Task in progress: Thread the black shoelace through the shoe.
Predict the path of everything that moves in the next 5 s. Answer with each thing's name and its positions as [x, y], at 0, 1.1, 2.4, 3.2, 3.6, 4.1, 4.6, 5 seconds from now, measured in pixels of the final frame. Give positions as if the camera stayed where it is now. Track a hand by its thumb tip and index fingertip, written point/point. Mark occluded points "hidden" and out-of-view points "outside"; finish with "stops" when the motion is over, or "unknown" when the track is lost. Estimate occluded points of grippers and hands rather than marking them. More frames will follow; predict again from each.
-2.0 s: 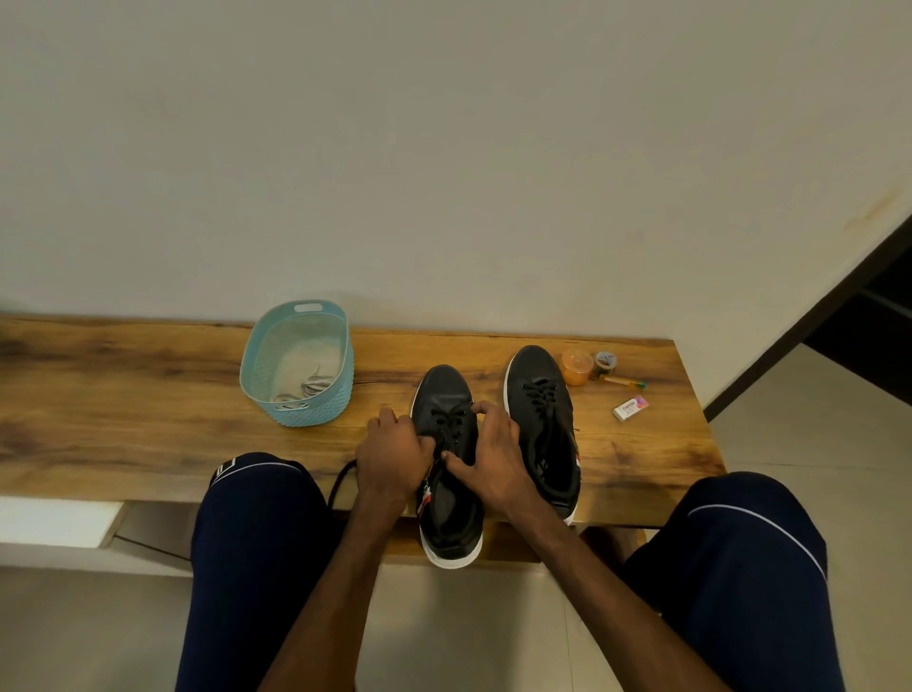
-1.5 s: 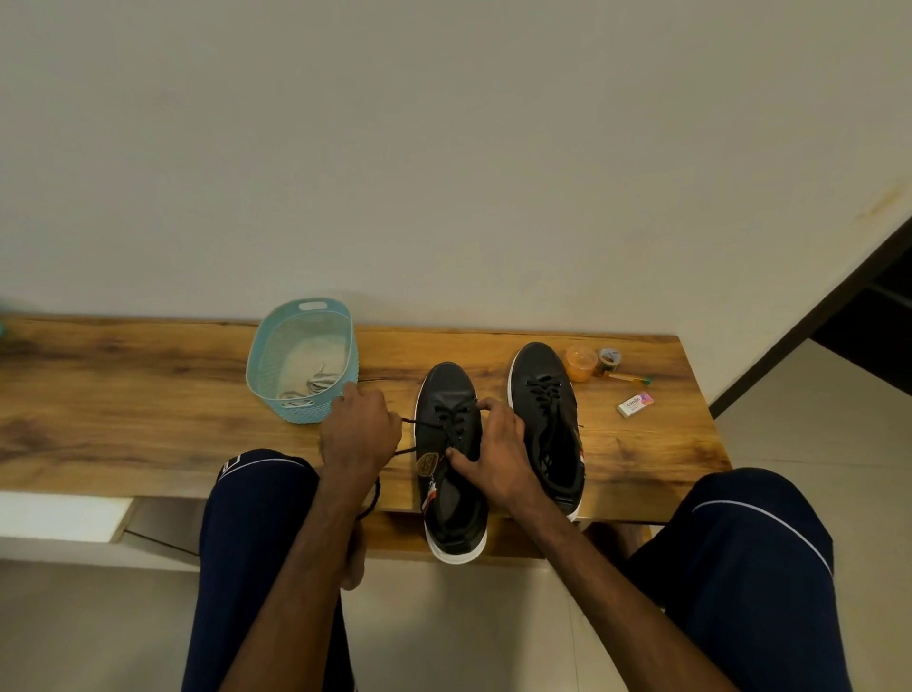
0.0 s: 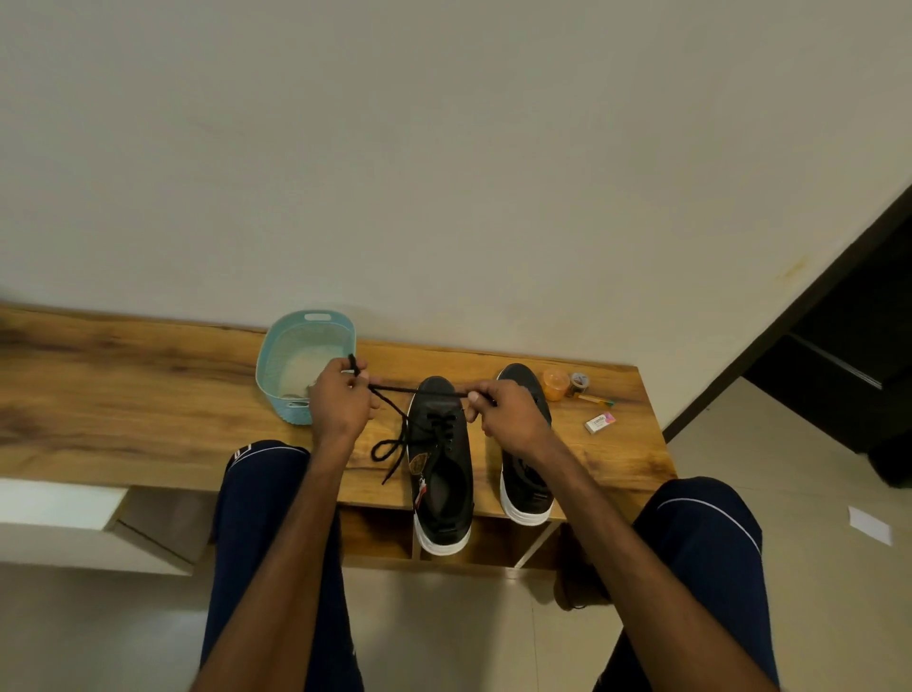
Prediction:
black shoelace: [405, 405] [432, 409] [426, 425] [455, 431] [455, 433] [463, 435] [479, 421] [453, 436]
left hand: [362, 372]/[361, 366] [439, 380]/[448, 386] [425, 399]/[427, 412] [457, 437]/[448, 427] [453, 448]/[445, 422] [451, 456]/[395, 425] [452, 458]/[402, 437] [445, 451]/[419, 447]
right hand: [476, 394]/[459, 393] [447, 384]/[445, 379] [447, 452]/[450, 438] [468, 438]/[459, 440] [469, 426]/[466, 431] [479, 425]/[478, 425] [543, 379]/[531, 387] [462, 439]/[466, 441]

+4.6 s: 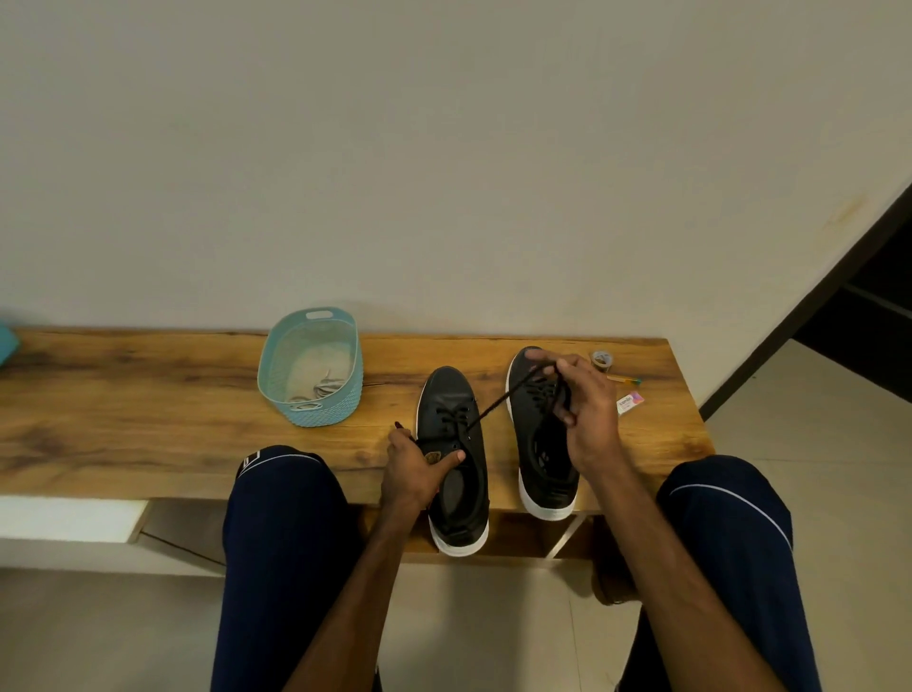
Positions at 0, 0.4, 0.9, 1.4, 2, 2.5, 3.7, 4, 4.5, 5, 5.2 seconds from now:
black shoelace: [482, 415] [461, 431] [482, 442] [469, 433] [447, 430] [449, 427] [444, 433] [406, 446] [418, 447] [412, 457] [410, 458]
left hand: [462, 454]/[410, 434] [454, 447]/[427, 444] [437, 433]/[433, 438] [426, 437]/[434, 435] [429, 436]/[438, 438] [430, 434]/[442, 440] [426, 432]/[432, 433] [339, 379]/[350, 380] [414, 404]/[421, 414] [404, 446]/[396, 480] [401, 466]/[391, 482]
right hand: [550, 364]/[536, 374] [471, 433]/[476, 435] [497, 419]/[513, 430] [473, 432]/[470, 421] [447, 436]/[451, 439] [445, 440]/[449, 442] [449, 444]/[455, 422] [445, 467]/[461, 420] [448, 468]/[482, 414] [446, 464]/[485, 412] [448, 460]/[485, 412]

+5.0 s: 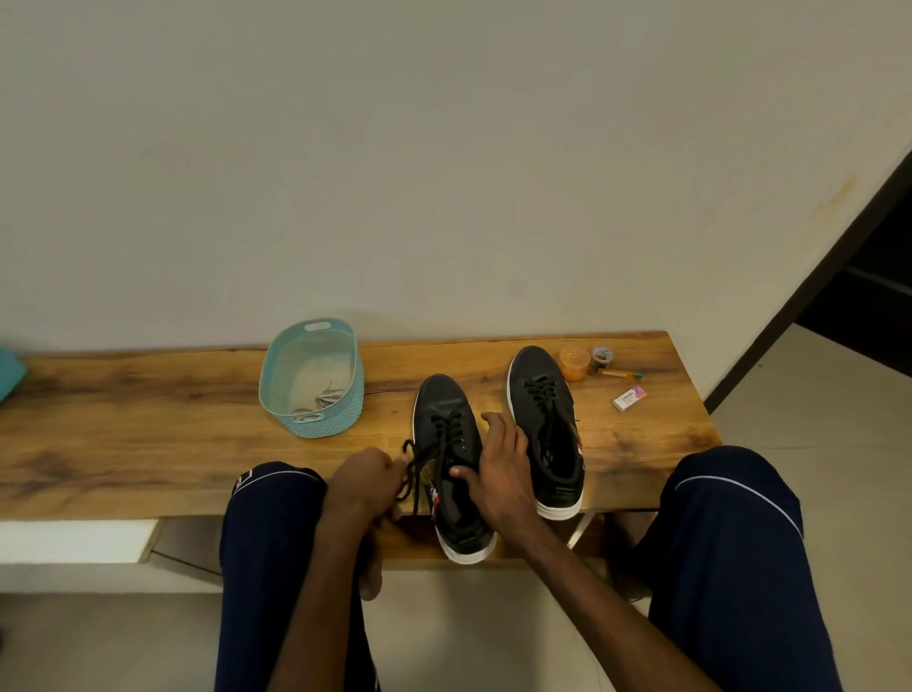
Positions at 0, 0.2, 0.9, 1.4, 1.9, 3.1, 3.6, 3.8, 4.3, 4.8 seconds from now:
black shoelace: [415, 462] [413, 464] [435, 442] [423, 421] [413, 432] [416, 464] [423, 456] [433, 445] [458, 424] [468, 431]
left hand: [405, 452]/[400, 486] [404, 472]/[395, 488] [422, 415]/[416, 428] [389, 367]/[409, 356] [354, 390]/[360, 382] [413, 430]/[419, 417] [432, 426]/[439, 421] [429, 424]/[433, 425] [452, 435]/[450, 435] [473, 438]/[469, 440]
right hand: [449, 468]/[486, 414] [450, 464]/[486, 414] [455, 453]/[487, 411] [428, 432]/[427, 406] [438, 436]/[433, 436] [424, 428]/[435, 421] [438, 416]/[437, 417] [469, 412]/[469, 410] [468, 432]/[476, 437] [491, 436]/[486, 441]

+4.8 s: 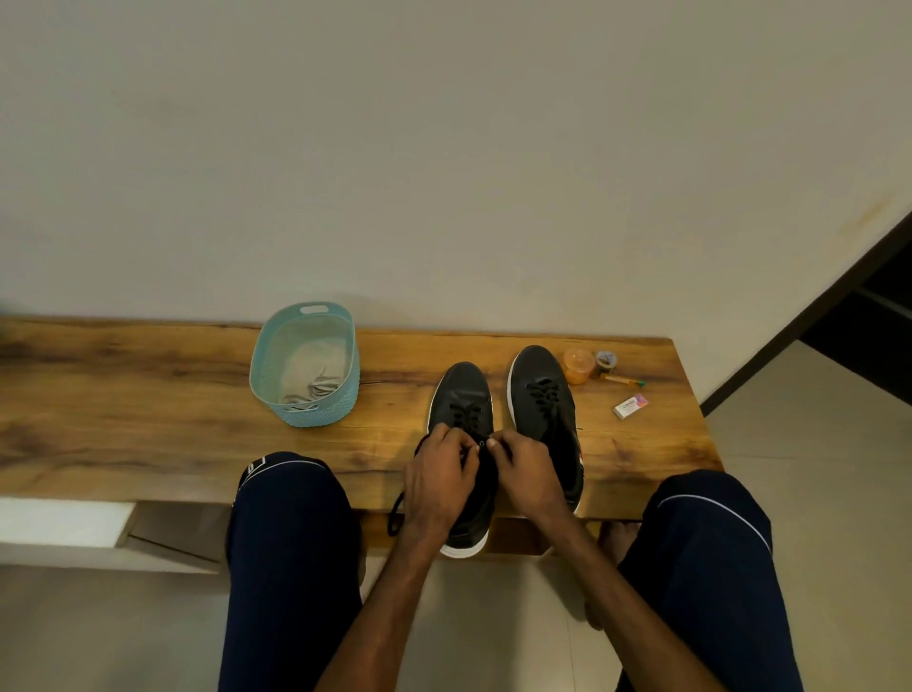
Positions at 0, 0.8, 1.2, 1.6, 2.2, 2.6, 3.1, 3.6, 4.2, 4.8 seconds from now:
black shoelace: [469, 432] [470, 431] [498, 441] [469, 433] [475, 434] [477, 440] [471, 435] [463, 431] [469, 438] [474, 400]
left hand: [474, 441]/[469, 442] [468, 450]/[464, 438] [468, 465]/[429, 431] [461, 471]/[407, 453] [464, 467]/[430, 443] [462, 469]/[430, 445] [461, 468]/[431, 446] [438, 441]/[436, 457] [434, 413]/[456, 434] [442, 294]/[464, 261]
right hand: [492, 439]/[486, 443] [482, 443]/[482, 446] [557, 382]/[555, 382] [484, 443]/[482, 442] [482, 435]/[489, 444] [504, 402]/[504, 422] [486, 428]/[486, 440] [469, 456]/[484, 437] [485, 418]/[475, 445] [500, 293]/[467, 309]

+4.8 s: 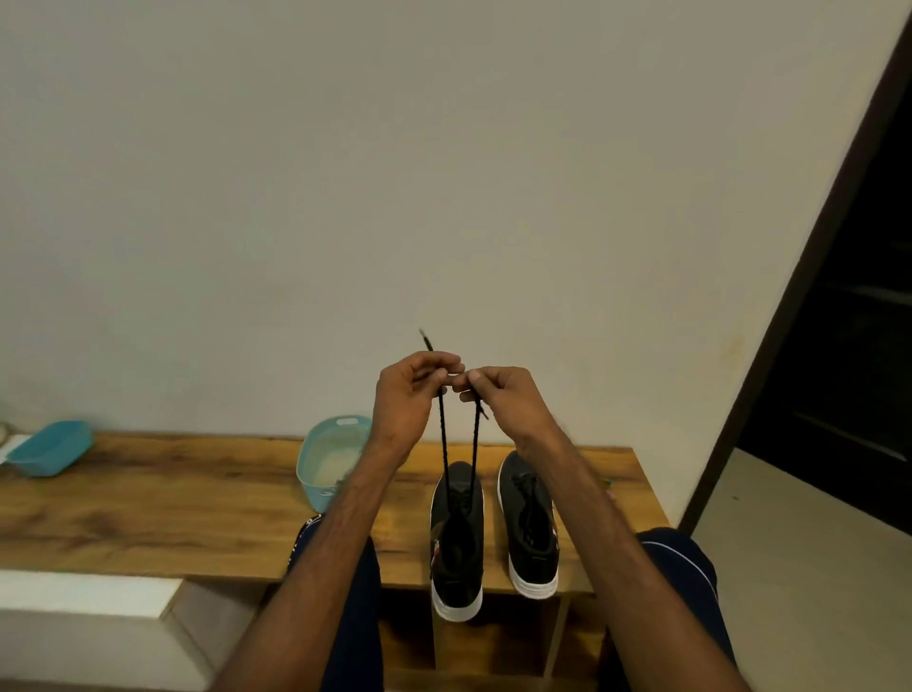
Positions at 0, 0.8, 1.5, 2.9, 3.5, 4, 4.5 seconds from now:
black sneaker with white sole: [457, 541] [457, 541] [458, 583] [453, 498] stops
black shoelace: [459, 435] [457, 448] [455, 436] [448, 371] [449, 383] stops
left hand: [441, 374]/[452, 357] [440, 364]/[443, 365] [437, 323]/[432, 320] [449, 303]/[439, 302] [449, 339]/[438, 339] [438, 343]/[432, 346] [430, 333]/[431, 342]
right hand: [472, 375]/[455, 384] [475, 366]/[473, 367] [467, 325]/[464, 327] [454, 312]/[448, 311] [451, 321]/[458, 323] [448, 351]/[444, 346] [450, 329]/[450, 331]

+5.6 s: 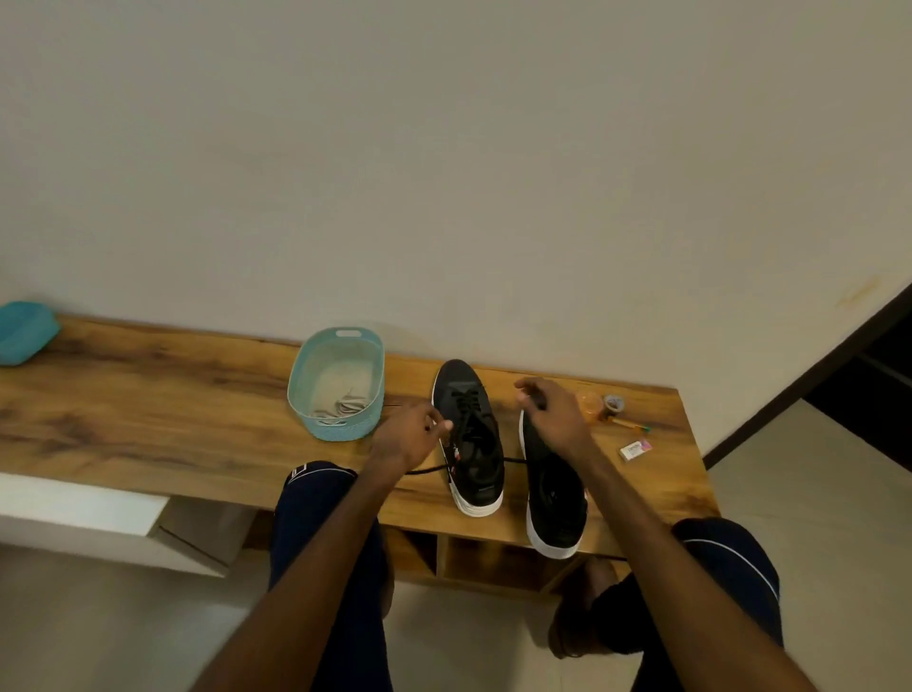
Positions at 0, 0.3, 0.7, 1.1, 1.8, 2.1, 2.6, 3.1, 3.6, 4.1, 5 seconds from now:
black sneaker with white sole: [467, 437] [466, 433] [477, 459] stops
black shoelace: [472, 454] [472, 446] [459, 455] [468, 433] [478, 447] [476, 454] [473, 451] [472, 434] [475, 427] [474, 428] [473, 440]
left hand: [451, 424]/[438, 428] [468, 461]/[453, 448] [430, 441]/[420, 454] [399, 408]/[400, 422] [466, 450]/[459, 437] [460, 451]/[454, 448] [444, 435]/[445, 448] [455, 410]/[468, 424] [466, 425]/[471, 409] [465, 428]/[467, 415] [478, 450]/[467, 444]
right hand: [515, 400]/[515, 394] [482, 468]/[498, 434] [488, 480]/[486, 479] [539, 440]/[535, 450] [497, 455]/[499, 452] [495, 462]/[500, 461] [518, 445]/[512, 452] [487, 417]/[472, 422] [491, 422]/[484, 408] [483, 425]/[489, 421] [483, 425]/[484, 432]

